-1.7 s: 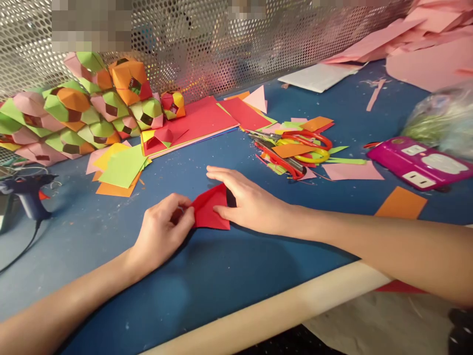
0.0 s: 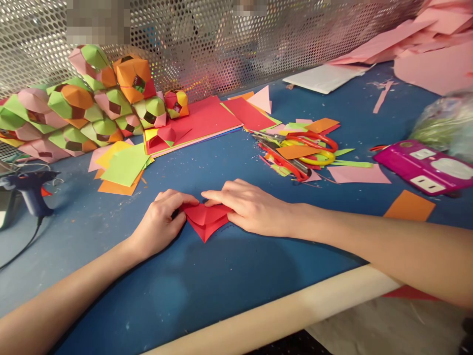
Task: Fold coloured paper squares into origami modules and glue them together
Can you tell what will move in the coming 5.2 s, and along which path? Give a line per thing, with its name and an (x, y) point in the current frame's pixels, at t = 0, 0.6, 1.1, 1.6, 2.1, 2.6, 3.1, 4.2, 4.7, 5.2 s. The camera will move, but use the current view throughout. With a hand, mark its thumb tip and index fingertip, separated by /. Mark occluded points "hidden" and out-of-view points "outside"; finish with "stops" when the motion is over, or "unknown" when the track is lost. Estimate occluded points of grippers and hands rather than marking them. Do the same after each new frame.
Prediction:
red origami paper square: (205, 219) (204, 219) (205, 203) (206, 208) (204, 216) (196, 210) (186, 210) (179, 221) (175, 225) (180, 226)
left hand: (182, 210)/(199, 204) (185, 211)/(191, 205) (185, 205)/(186, 197) (193, 207)/(192, 198) (199, 212)/(199, 200) (191, 206)/(192, 194) (179, 208)/(183, 193) (176, 204)/(180, 212) (175, 204)/(182, 210) (172, 202)/(179, 209)
right hand: (231, 205)/(203, 196) (234, 203)/(222, 205) (230, 189)/(217, 179) (222, 195)/(216, 170) (217, 202)/(210, 183) (212, 200)/(208, 188) (203, 194)/(206, 199) (174, 199)/(182, 201) (176, 209)/(177, 205) (184, 204)/(183, 202)

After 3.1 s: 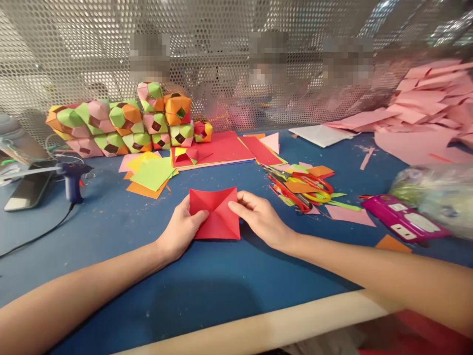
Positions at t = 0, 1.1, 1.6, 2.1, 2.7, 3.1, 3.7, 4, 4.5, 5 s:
red origami paper square: (214, 214) (211, 221) (208, 223) (209, 226) (212, 229) (214, 227) (215, 226) (214, 225) (215, 225) (212, 220)
left hand: (211, 211)/(213, 200) (211, 206)/(211, 215) (211, 206)/(212, 213) (207, 205)/(209, 212) (212, 213)/(212, 217) (206, 215)/(217, 213) (216, 216)/(217, 214) (213, 217)/(216, 216) (213, 218)/(215, 213) (213, 210)/(215, 209)
right hand: (231, 203)/(231, 209) (212, 202)/(215, 205) (212, 210)/(213, 207) (215, 209)/(214, 207) (219, 212)/(217, 212) (224, 214)/(211, 219) (226, 217)/(215, 223) (223, 220)/(211, 221) (221, 215)/(214, 210) (217, 214)/(213, 206)

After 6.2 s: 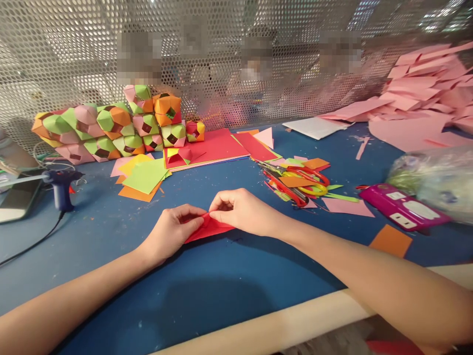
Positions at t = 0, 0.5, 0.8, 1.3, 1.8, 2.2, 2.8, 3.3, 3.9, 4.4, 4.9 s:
red origami paper square: (208, 227) (208, 226) (206, 222) (205, 227) (205, 228) (206, 216) (206, 219) (205, 235) (202, 233) (198, 220) (203, 226)
left hand: (205, 218)/(210, 215) (204, 219)/(206, 212) (204, 215)/(205, 210) (207, 218)/(208, 218) (203, 217)/(208, 217) (194, 207)/(204, 210) (198, 211)/(205, 210) (205, 223)/(209, 227) (200, 220)/(204, 225) (193, 216)/(190, 216) (198, 223)/(196, 217)
right hand: (211, 215)/(213, 217) (211, 212)/(211, 216) (213, 208)/(213, 212) (211, 215)/(213, 219) (212, 213)/(212, 218) (215, 204)/(216, 208) (214, 206)/(215, 211) (212, 217)/(214, 227) (208, 217)/(204, 215) (208, 205)/(207, 200) (207, 217)/(203, 190)

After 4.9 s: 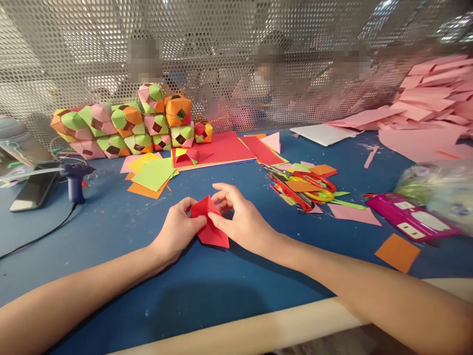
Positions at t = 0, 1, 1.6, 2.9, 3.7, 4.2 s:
red origami paper square: (210, 223) (212, 223) (210, 226) (215, 231) (219, 232) (216, 224)
right hand: (214, 214)/(211, 188) (215, 215)/(213, 207) (219, 211)/(215, 217) stops

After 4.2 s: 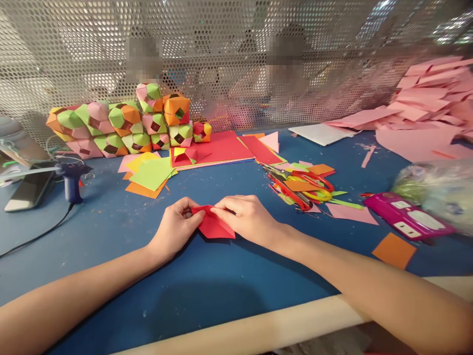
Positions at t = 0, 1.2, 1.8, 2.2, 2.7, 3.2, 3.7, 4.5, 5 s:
red origami paper square: (214, 224) (208, 210) (209, 215) (206, 217) (207, 219) (208, 218) (208, 220) (202, 215) (208, 217)
left hand: (206, 211)/(202, 215) (200, 209)/(198, 210) (205, 214)/(199, 215) (205, 216)/(206, 218) (208, 216)/(208, 221) (208, 216)/(211, 219) (206, 213)/(208, 218) (200, 209)/(197, 213) (204, 205)/(213, 203)
right hand: (215, 209)/(216, 216) (212, 210)/(209, 197) (215, 206)/(219, 203) (216, 215)/(211, 215) (212, 207)/(209, 210) (216, 206)/(213, 210) (213, 209)/(212, 211) (209, 213)/(206, 207) (216, 205)/(215, 212)

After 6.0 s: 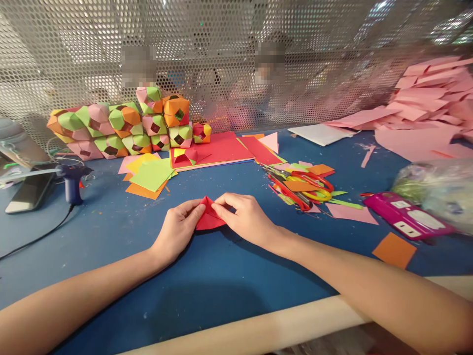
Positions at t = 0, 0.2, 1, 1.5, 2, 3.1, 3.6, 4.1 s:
red origami paper square: (208, 215) (208, 216) (214, 224) (206, 222) (206, 218) (204, 216) (214, 190) (221, 173)
left hand: (207, 206)/(212, 203) (205, 207)/(212, 207) (211, 213)/(213, 218) (207, 214)/(204, 216) (206, 214)/(206, 211) (201, 214)/(204, 212) (197, 200)/(195, 190) (162, 185)/(159, 189)
right hand: (216, 205)/(216, 214) (215, 207)/(214, 214) (217, 203)/(212, 210) (213, 212)/(219, 217) (214, 212)/(217, 215) (212, 212)/(215, 216) (222, 189)/(224, 192) (228, 178)/(227, 177)

